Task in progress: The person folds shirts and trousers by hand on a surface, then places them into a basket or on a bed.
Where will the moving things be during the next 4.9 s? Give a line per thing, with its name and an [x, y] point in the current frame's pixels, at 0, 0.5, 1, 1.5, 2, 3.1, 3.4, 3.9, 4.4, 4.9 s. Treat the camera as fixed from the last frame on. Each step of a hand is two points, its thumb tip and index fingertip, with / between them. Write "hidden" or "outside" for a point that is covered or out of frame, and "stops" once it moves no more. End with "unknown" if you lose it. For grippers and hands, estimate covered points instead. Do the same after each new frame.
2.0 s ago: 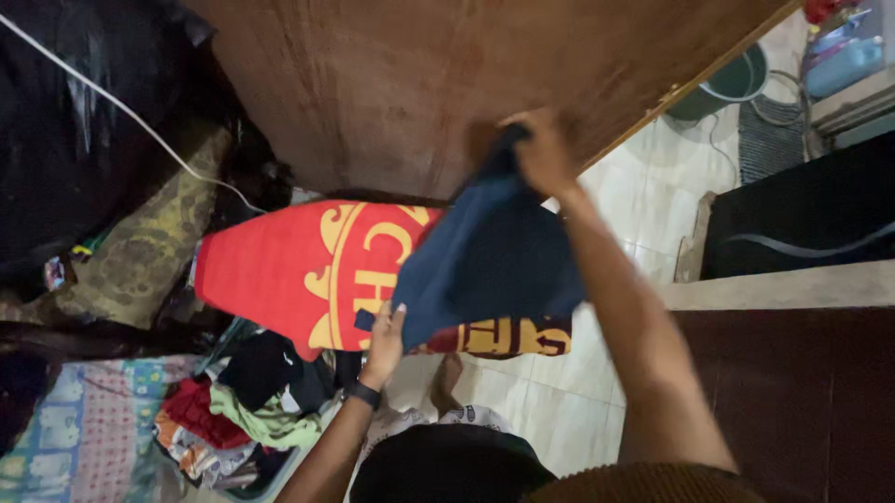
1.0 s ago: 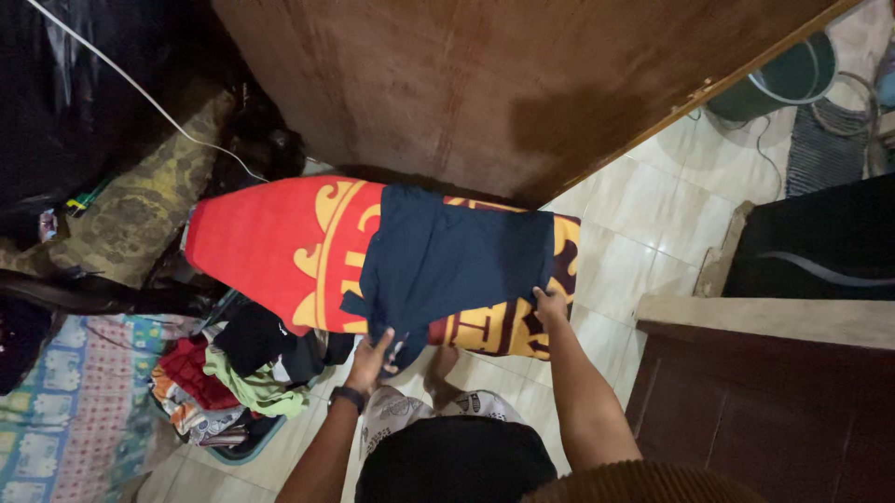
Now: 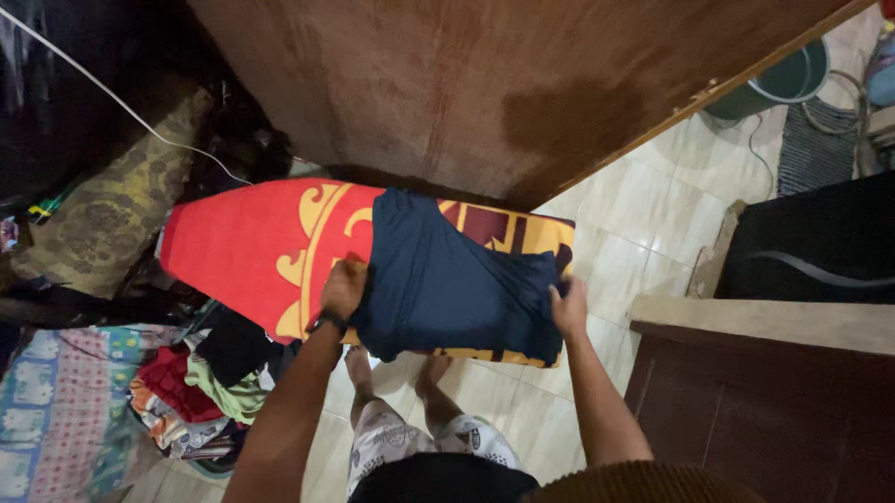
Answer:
navy long-sleeved shirt: [450, 289] [455, 279] [450, 261] [461, 269] [463, 278] [451, 255] [459, 256] [445, 264] [448, 260] [448, 256]
left hand: [364, 271]/[354, 267] [362, 257]/[358, 253] [370, 267]/[352, 260] [388, 341]/[382, 328] [386, 345]/[380, 349] [406, 284]/[400, 286] [401, 284]/[406, 284] [389, 282]/[393, 281] [385, 288]/[383, 286] [383, 271]/[379, 276]
right hand: [550, 285]/[564, 276] [547, 250]/[548, 249] [536, 248]/[562, 226] [556, 308]/[560, 316] [571, 337]/[571, 341] [426, 324]/[434, 302] [454, 323]/[455, 320] [566, 297]/[567, 286] [609, 289]/[612, 284] [627, 281]/[623, 282]

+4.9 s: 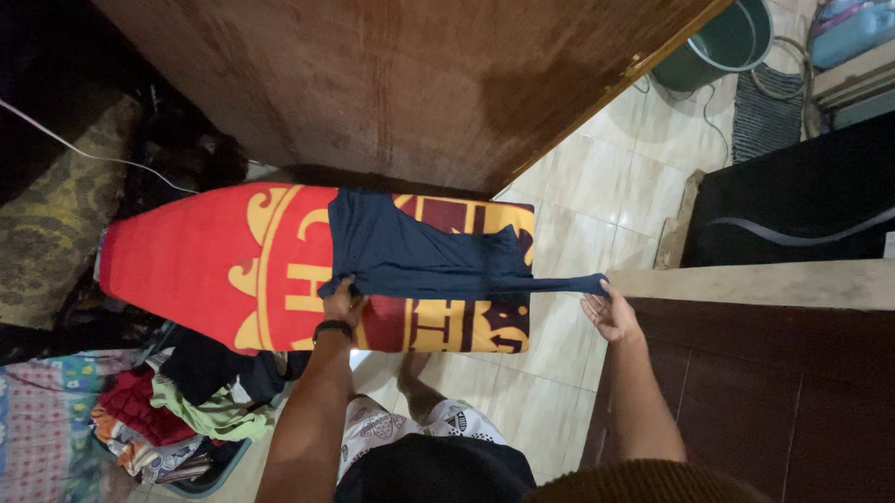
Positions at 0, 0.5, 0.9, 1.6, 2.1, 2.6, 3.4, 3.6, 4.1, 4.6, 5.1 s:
navy long-sleeved shirt: [417, 256] [420, 254] [430, 261] [429, 272] [430, 271] [425, 283] [433, 297] [441, 312] [426, 289] [434, 300] [415, 302]
left hand: [350, 272]/[347, 278] [361, 292]/[355, 281] [354, 289]/[331, 289] [356, 300]/[342, 297] [355, 295]/[349, 284] [356, 225]/[346, 217] [376, 246]/[355, 239] [391, 242]/[381, 234] [343, 225]/[349, 194] [377, 300]/[357, 278] [381, 313]/[371, 296]
right hand: [600, 279]/[596, 280] [588, 275]/[593, 271] [515, 296]/[522, 291] [519, 299]/[535, 296] [513, 297]/[533, 290] [519, 262]/[521, 258] [542, 294]/[545, 291] [549, 289]/[550, 288] [546, 279]/[548, 277] [468, 291]/[471, 288] [388, 248]/[394, 246]

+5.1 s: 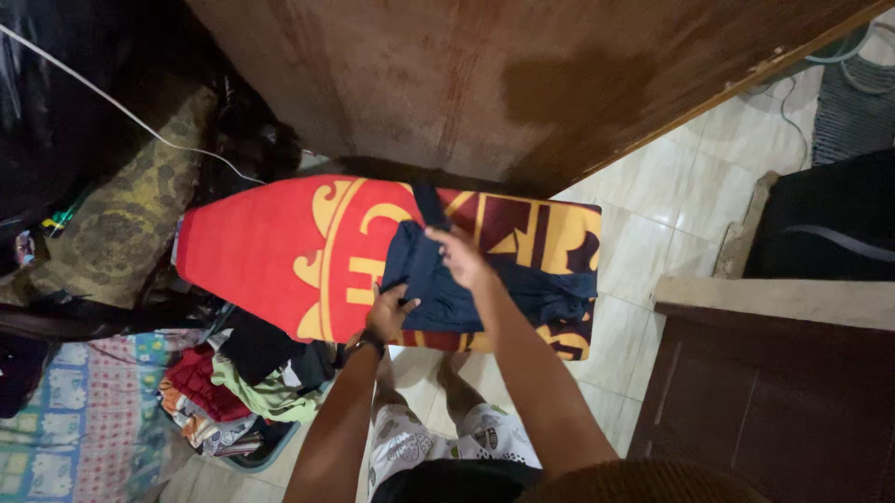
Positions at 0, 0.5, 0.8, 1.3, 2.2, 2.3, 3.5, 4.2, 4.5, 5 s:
navy long-sleeved shirt: [454, 291] [469, 300] [474, 311] [471, 308] [461, 300] [473, 298] [461, 290] [451, 287] [444, 288] [350, 265]
left hand: [419, 302]/[408, 284] [416, 310]/[412, 293] [415, 297]/[411, 280] [400, 277]/[397, 255] [386, 261]/[366, 256] [394, 267]/[379, 259] [431, 265]/[442, 275] [436, 285]/[410, 272] [426, 277]/[409, 264] [317, 245]/[318, 245]
right hand: [429, 235]/[434, 233] [624, 304]/[627, 288] [657, 349]/[661, 344] [650, 308]/[651, 311] [551, 290]/[563, 288] [571, 285]/[581, 282] [480, 293]/[481, 275] [468, 303]/[480, 293] [452, 290]/[458, 286] [360, 257]/[367, 248]

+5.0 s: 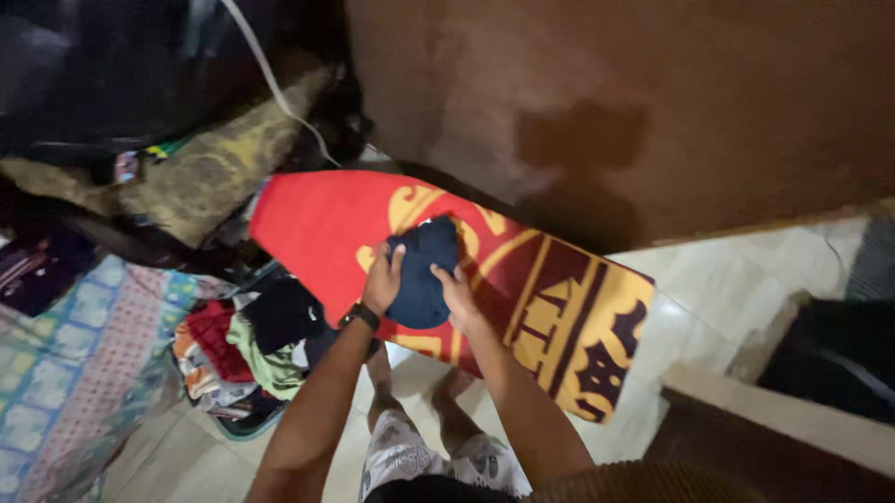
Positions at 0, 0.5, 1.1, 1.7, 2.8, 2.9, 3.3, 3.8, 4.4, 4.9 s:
navy long-sleeved shirt: [421, 272] [343, 194] [341, 186] [348, 178] stops
black short-sleeved T-shirt: [280, 313] [280, 313] [280, 313] [280, 313] [229, 269] [224, 271] [221, 330] [206, 443] [274, 378] [317, 431]
left hand: [400, 246]/[399, 246] [312, 197]/[290, 186] [329, 191]/[319, 164] [261, 287]/[259, 277] [250, 343]/[252, 338] [245, 343]/[243, 334] [235, 345]/[232, 301] [213, 419]/[214, 391] [198, 431]/[198, 419] [266, 370]/[272, 358]
right hand: [434, 266]/[438, 261] [353, 206]/[380, 198] [330, 198]/[339, 174] [291, 266]/[295, 245] [262, 281]/[268, 280] [264, 290]/[269, 290] [247, 339]/[252, 322] [294, 383]/[297, 362] [394, 393]/[410, 377] [440, 400]/[448, 378]

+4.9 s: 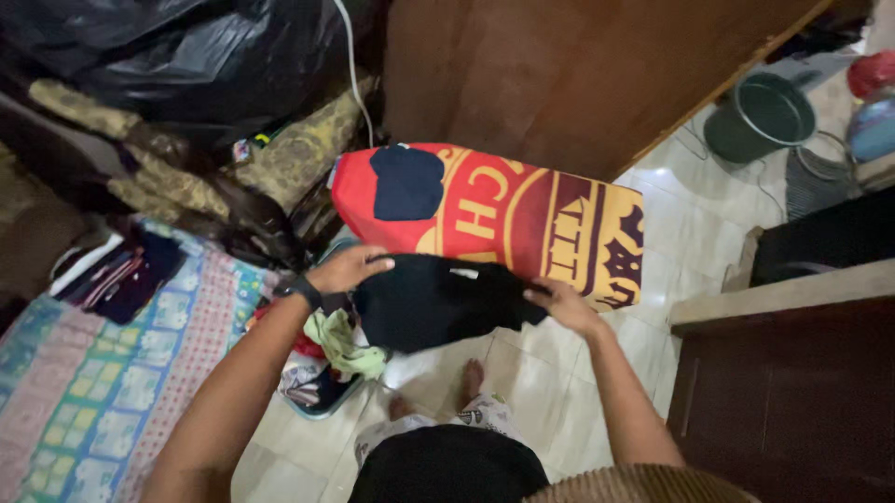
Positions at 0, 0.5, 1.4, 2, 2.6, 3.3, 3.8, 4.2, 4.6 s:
black short-sleeved T-shirt: [441, 300] [590, 219] [604, 217] [561, 230] [572, 225] [605, 116] [567, 230] [574, 234] [578, 237]
left hand: [391, 263]/[390, 261] [551, 163]/[547, 158] [535, 152]/[534, 156] [505, 254]/[490, 248] [516, 243]/[503, 244] [541, 99]/[541, 96] [501, 253]/[497, 265] [516, 255]/[509, 272] [519, 240]/[513, 240]
right hand: [528, 292]/[530, 280] [716, 235]/[713, 227] [563, 257]/[561, 245] [631, 266]/[651, 265] [670, 282]/[665, 278] [739, 167]/[732, 163] [659, 288]/[653, 285] [664, 285]/[658, 286] [663, 274]/[670, 275]

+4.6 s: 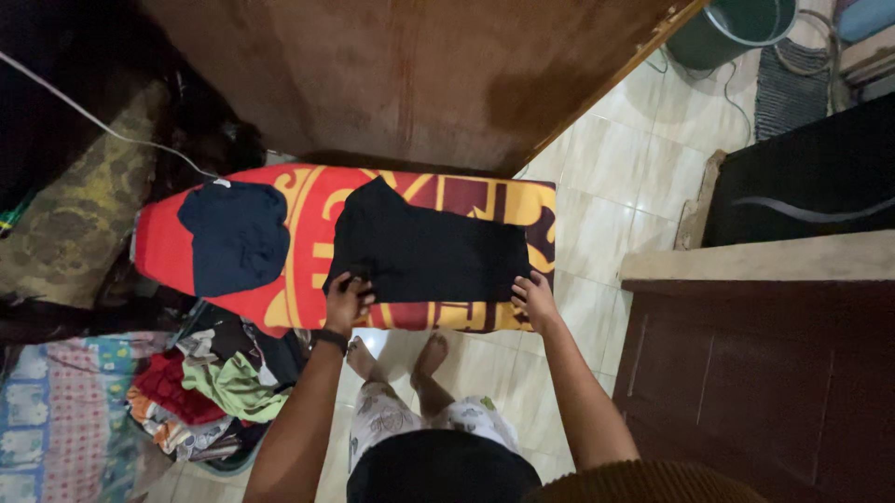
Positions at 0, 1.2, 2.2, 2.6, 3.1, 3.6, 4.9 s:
black short-sleeved T-shirt: [424, 251] [441, 278] [386, 273] [378, 282] [376, 282] [400, 251] [199, 215]
left hand: [354, 276]/[350, 272] [391, 288]/[375, 280] [423, 275]/[409, 267] [409, 271]/[399, 263] [352, 271]/[337, 259] [356, 253]/[380, 254] [144, 207]/[102, 193]
right hand: [518, 278]/[528, 272] [524, 281]/[542, 272] [445, 275]/[456, 266] [427, 274]/[435, 267] [399, 282]/[411, 272] [391, 296]/[385, 272] [214, 198]/[234, 170]

